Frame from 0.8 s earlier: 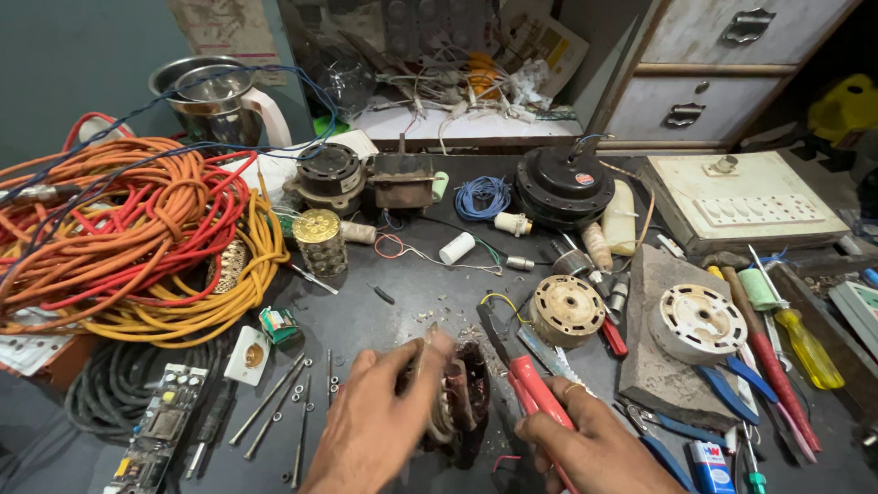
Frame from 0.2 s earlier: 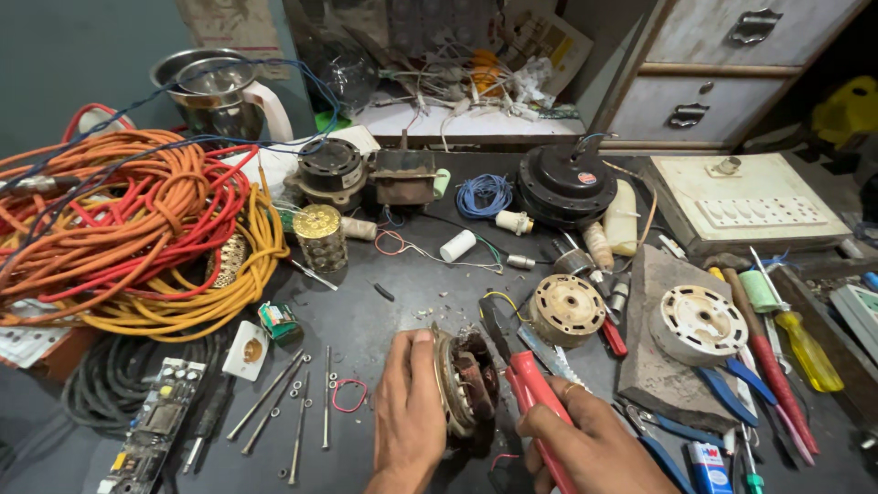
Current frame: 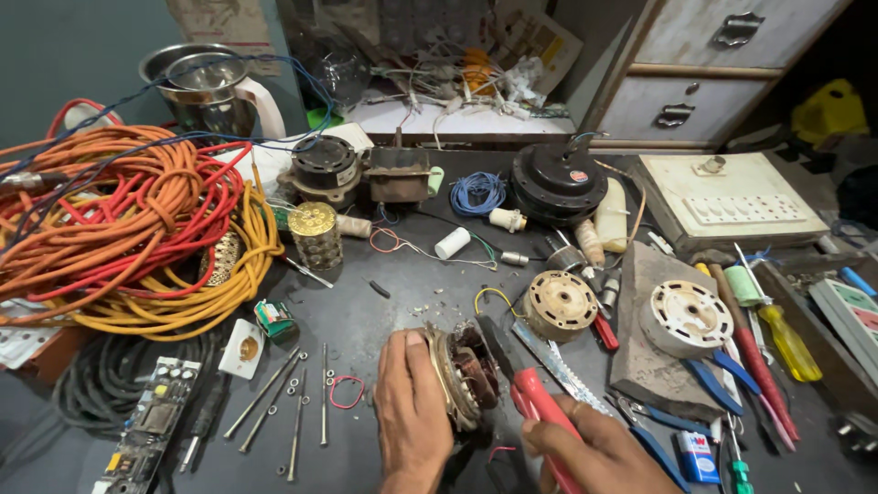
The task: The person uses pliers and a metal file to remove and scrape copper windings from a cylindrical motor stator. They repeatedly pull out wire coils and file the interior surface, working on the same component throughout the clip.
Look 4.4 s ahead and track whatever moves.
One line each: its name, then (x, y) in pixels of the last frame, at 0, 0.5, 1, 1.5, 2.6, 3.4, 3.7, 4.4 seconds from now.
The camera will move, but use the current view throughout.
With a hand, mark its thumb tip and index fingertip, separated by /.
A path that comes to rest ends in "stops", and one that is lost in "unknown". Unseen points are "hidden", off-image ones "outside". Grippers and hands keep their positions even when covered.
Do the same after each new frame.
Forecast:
motor stator with copper windings: (462, 375) (466, 381) (473, 381) (483, 373) (470, 395) stops
red-handled pliers: (530, 391) (547, 381) (593, 345) (559, 409) (555, 438) (530, 438) (515, 453) (534, 443)
left hand: (414, 343)/(420, 340) (424, 348)/(425, 339) (431, 347)/(433, 340) (441, 342)/(446, 341) (459, 332)/(457, 344) (453, 332)/(452, 348) (456, 331)/(455, 345) (469, 337)/(461, 354)
right hand: (525, 424)/(528, 432) (579, 398)/(570, 396) (605, 398)/(581, 392) (548, 405)/(537, 415) (571, 485)/(577, 463) (529, 465)/outside (523, 470)/outside (529, 475)/outside

